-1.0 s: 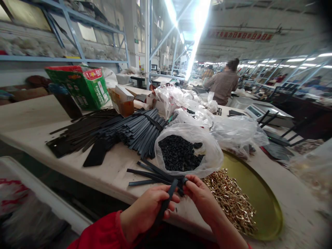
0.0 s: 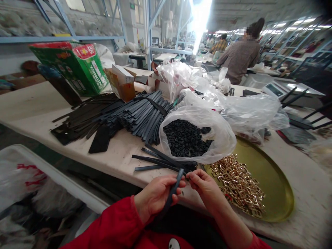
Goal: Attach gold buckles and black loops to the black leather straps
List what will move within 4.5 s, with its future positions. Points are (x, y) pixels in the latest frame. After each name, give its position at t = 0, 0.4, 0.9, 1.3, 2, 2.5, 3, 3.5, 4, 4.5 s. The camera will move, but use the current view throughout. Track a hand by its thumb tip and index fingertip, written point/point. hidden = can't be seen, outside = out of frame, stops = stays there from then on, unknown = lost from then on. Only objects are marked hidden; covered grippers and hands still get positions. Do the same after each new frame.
black leather strap: (171, 196) (179, 180) (186, 188) (186, 190) (190, 197) (198, 187) (200, 183) (194, 191) (195, 181) (192, 179)
small black loop: (186, 175) (190, 175) (188, 187) (189, 191) (194, 194) (196, 187) hidden hidden hidden hidden
gold buckle: hidden hidden hidden hidden hidden hidden (213, 173) (207, 167) (200, 177) (199, 176)
left hand: (180, 180)/(185, 179) (184, 179)/(187, 184) (185, 190)/(183, 200) (187, 196)/(187, 203) (190, 202)/(192, 198) (195, 185)/(194, 188) (197, 183)/(194, 188) (192, 190)/(190, 194) (194, 180)/(190, 186) (189, 180)/(188, 185)
right hand: (190, 173)/(192, 178) (194, 175)/(193, 174) (192, 188)/(190, 183) (191, 191)/(189, 186) (195, 197)/(194, 193) (220, 172)/(219, 174) (219, 173)/(215, 174) (210, 172)/(209, 174) (204, 177)/(199, 176) (204, 177)/(201, 173)

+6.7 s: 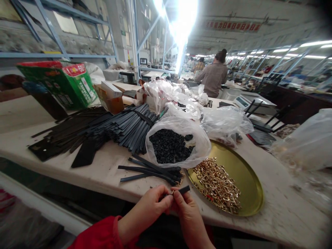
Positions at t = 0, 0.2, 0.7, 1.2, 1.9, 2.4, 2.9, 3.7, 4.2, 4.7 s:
black leather strap: (177, 192) (175, 195) (175, 196) (174, 194) (167, 180) (165, 168) (167, 167) (167, 182) (161, 194) (164, 195)
gold buckle: (173, 193) (172, 197) (170, 193) (169, 191) hidden hidden hidden (171, 183) (171, 192) (173, 193)
small black loop: hidden hidden hidden hidden hidden (179, 154) (171, 165) (172, 181) (171, 198) (175, 195)
left hand: (174, 197)/(173, 203) (174, 196)/(170, 203) (173, 196)/(168, 205) (171, 195)/(167, 200) (166, 181)/(167, 186) (165, 165)/(164, 170) (166, 165)/(167, 169) (169, 187)/(173, 182) (167, 195)/(165, 195) (172, 196)/(169, 200)
right hand: (174, 192)/(171, 190) (179, 193)/(170, 195) (175, 195)/(173, 198) (174, 197)/(174, 199) (179, 155)/(178, 157) (181, 155)/(180, 155) (172, 161)/(175, 165) (174, 181)/(174, 184) (170, 204)/(170, 198) (179, 193)/(172, 196)

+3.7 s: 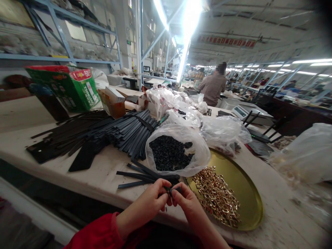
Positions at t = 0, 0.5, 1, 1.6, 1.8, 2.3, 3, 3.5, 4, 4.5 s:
black leather strap: (167, 191) (160, 204) (163, 205) (165, 211) (163, 215) (164, 224) (167, 241) outside outside outside
gold buckle: (171, 192) (170, 201) (172, 203) (173, 208) (175, 207) (182, 220) hidden hidden hidden hidden
small black loop: (171, 190) (171, 208) (175, 205) (171, 210) (170, 215) (168, 224) (167, 241) outside outside outside
left hand: (169, 196)/(173, 191) (166, 204)/(164, 205) (171, 206)/(168, 210) (170, 215)/(173, 209) (168, 218)/(169, 222) (163, 232)/(171, 227) (166, 241)/outside (167, 248)/outside outside outside
right hand: (174, 190)/(173, 193) (170, 215)/(169, 208) (179, 203)/(172, 206) (173, 214)/(176, 211) (172, 207)/(176, 211) (170, 217)/(173, 223) (172, 240)/(172, 244) (173, 248)/outside outside outside

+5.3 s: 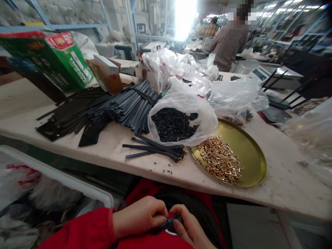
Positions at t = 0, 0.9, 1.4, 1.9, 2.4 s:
black leather strap: (164, 224) (168, 215) (168, 197) (167, 180) (151, 144)
left hand: (163, 219)/(167, 225) (164, 217)/(166, 223) (175, 209)/(170, 220) (165, 185)/(161, 189) (139, 131)/(136, 133)

